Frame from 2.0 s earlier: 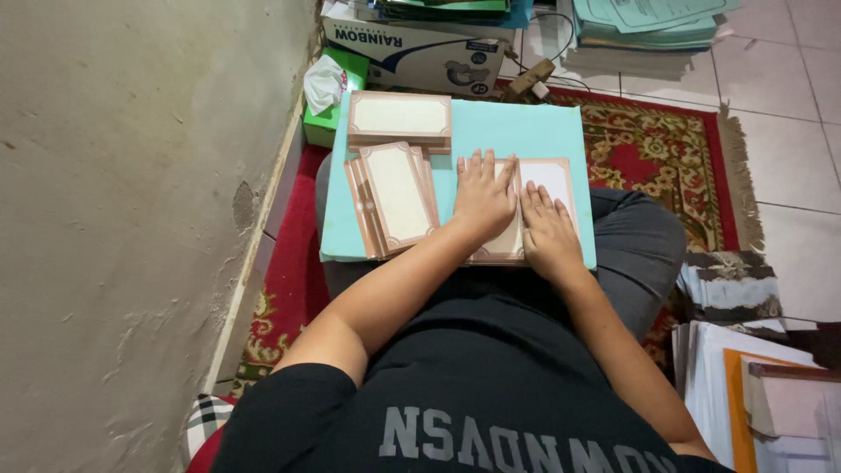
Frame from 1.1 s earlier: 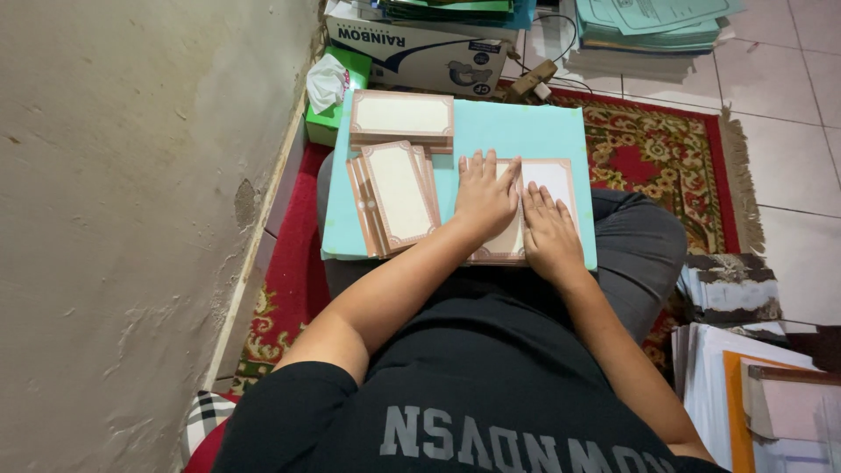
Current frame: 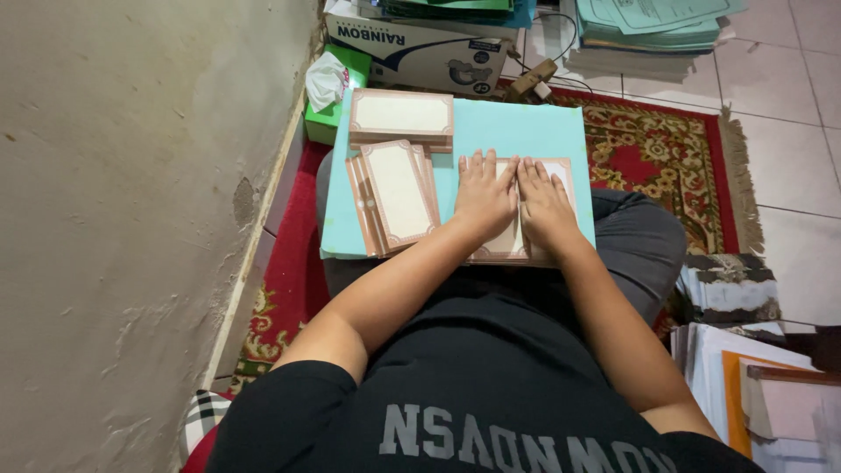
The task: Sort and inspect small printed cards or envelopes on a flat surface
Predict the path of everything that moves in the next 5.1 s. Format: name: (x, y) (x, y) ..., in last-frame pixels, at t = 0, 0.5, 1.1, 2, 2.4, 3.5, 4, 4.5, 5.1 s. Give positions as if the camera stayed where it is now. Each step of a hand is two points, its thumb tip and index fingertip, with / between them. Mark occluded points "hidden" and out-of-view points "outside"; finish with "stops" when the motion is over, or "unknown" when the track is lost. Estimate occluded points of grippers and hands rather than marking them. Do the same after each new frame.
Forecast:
pink-bordered cream card: (491, 209) (492, 210) (491, 209) (492, 209) (491, 210) (494, 205) (415, 188) (404, 200) (404, 200)
left hand: (513, 187)/(516, 160) (521, 191)/(522, 165) (521, 181)/(521, 158) (518, 182)/(519, 159) (516, 181)/(515, 158) (523, 265)/(538, 232) (430, 239)/(464, 206) (516, 335)/(492, 318) (555, 331)/(536, 315)
right hand: (526, 201)/(518, 165) (530, 241)/(525, 201) (527, 223)/(523, 187) (530, 250)/(523, 208) (527, 213)/(519, 178) (545, 193)/(541, 183) (539, 196)/(535, 187) stops

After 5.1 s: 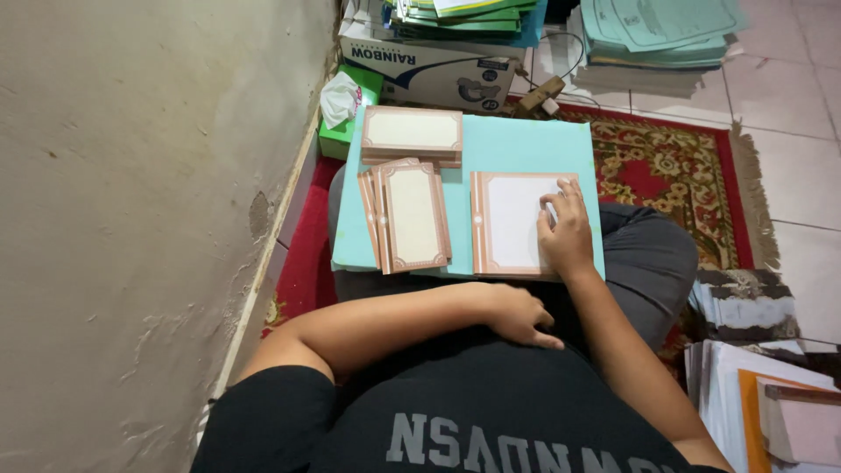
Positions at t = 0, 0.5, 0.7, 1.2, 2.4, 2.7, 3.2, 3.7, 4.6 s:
left hand: (563, 348)/(544, 331) (564, 275)/(580, 267) (564, 281)/(567, 274) (541, 253)/(536, 212) (539, 251)/(533, 217) (556, 216)/(531, 220) (538, 253)/(532, 217) (552, 215)/(538, 218) (529, 217)/(526, 224)
right hand: (544, 212)/(544, 200) (568, 209)/(559, 201) (559, 208)/(551, 201) (558, 216)/(560, 206) (598, 218)/(589, 205) (569, 213)/(562, 202) (569, 218)/(572, 225) (548, 226)/(555, 234) (607, 214)/(623, 213)

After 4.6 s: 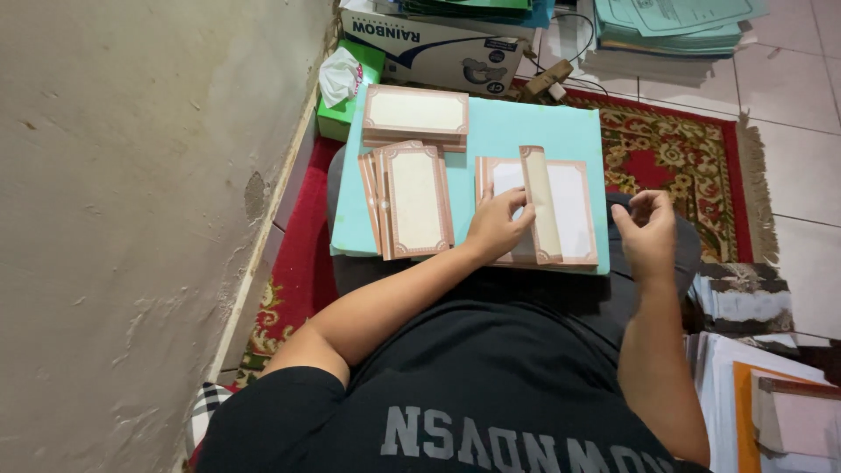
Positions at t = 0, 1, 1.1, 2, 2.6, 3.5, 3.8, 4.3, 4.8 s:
pink-bordered cream card: (522, 208) (531, 208) (534, 208) (507, 211) stops
left hand: (536, 207)/(533, 214) (540, 263)/(539, 201) (541, 263)/(538, 202) (530, 212)/(540, 189) (530, 210)/(528, 171) (524, 213)/(524, 175) (524, 211)/(524, 174) (526, 213)/(525, 176) (533, 207)/(539, 177)
right hand: (616, 207)/(633, 206) (594, 214)/(539, 211) (615, 212)/(552, 214) (518, 273)/(508, 232) (543, 251)/(535, 221) (537, 205)/(526, 171) (545, 233)/(533, 194) (542, 216)/(535, 179) (544, 260)/(538, 218)

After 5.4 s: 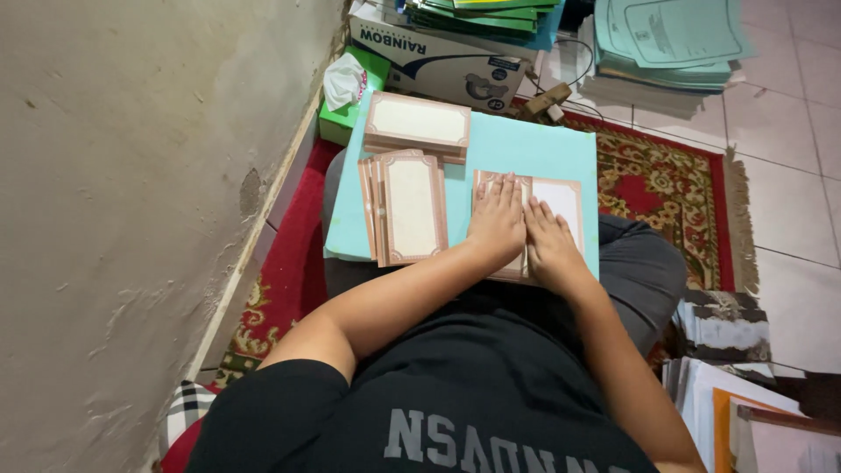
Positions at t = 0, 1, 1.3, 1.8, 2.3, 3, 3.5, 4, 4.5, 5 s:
right hand: (529, 242)/(524, 206) (535, 253)/(525, 214) (533, 245)/(529, 208) (532, 253)/(531, 215) (531, 240)/(531, 205) (530, 224)/(530, 190) (535, 266)/(532, 224) (533, 245)/(531, 208) (532, 230)/(531, 194) (532, 250)/(530, 213)

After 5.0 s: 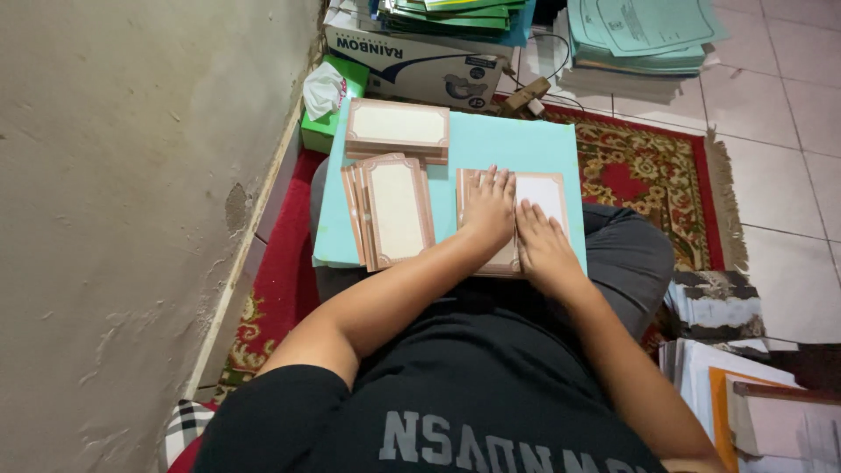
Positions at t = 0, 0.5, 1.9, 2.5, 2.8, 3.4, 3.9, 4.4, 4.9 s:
pink-bordered cream card: (488, 221) (486, 218) (449, 181) (385, 203) stops
pink-bordered cream card: (537, 201) (537, 201) (537, 201) (537, 201) (537, 201) (537, 201) (505, 216) (479, 214) (486, 214)
left hand: (514, 206)/(513, 179) (506, 228)/(509, 199) (479, 253)/(501, 242) (507, 236)/(522, 212) (525, 247)/(534, 206) (526, 253)/(521, 207) (527, 250)/(520, 206) (538, 216)/(520, 209) (527, 218)/(518, 210)
right hand: (521, 244)/(516, 207) (527, 260)/(520, 221) (537, 213)/(526, 210) (534, 210)/(528, 211) (535, 212)/(530, 207) (543, 226)/(568, 222) (563, 219)/(572, 199) (543, 221)/(537, 204) (564, 216)/(568, 207)

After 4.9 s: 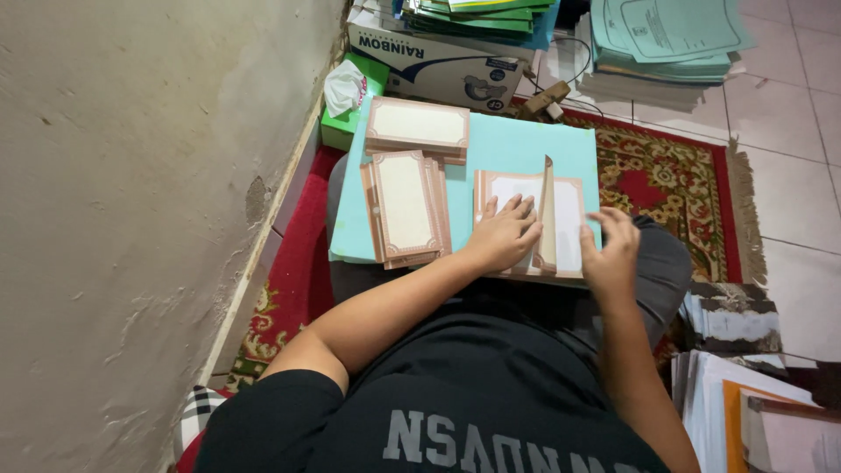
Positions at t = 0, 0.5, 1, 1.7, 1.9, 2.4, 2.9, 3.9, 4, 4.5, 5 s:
pink-bordered cream card: (523, 221) (537, 221) (523, 216) (503, 224) stops
left hand: (546, 225)/(536, 217) (538, 262)/(534, 215) (532, 266)/(534, 217) (529, 232)/(532, 195) (533, 221)/(536, 192) (528, 219)/(523, 187) (529, 221)/(524, 187) (523, 221)/(523, 187) stops
right hand: (584, 224)/(588, 215) (596, 216)/(562, 214) (586, 230)/(542, 230) (527, 264)/(524, 240) (540, 247)/(529, 237) (540, 246)/(532, 213) (540, 252)/(531, 216) (535, 224)/(530, 190) (535, 208)/(529, 176) (538, 226)/(533, 191) (542, 261)/(531, 219)

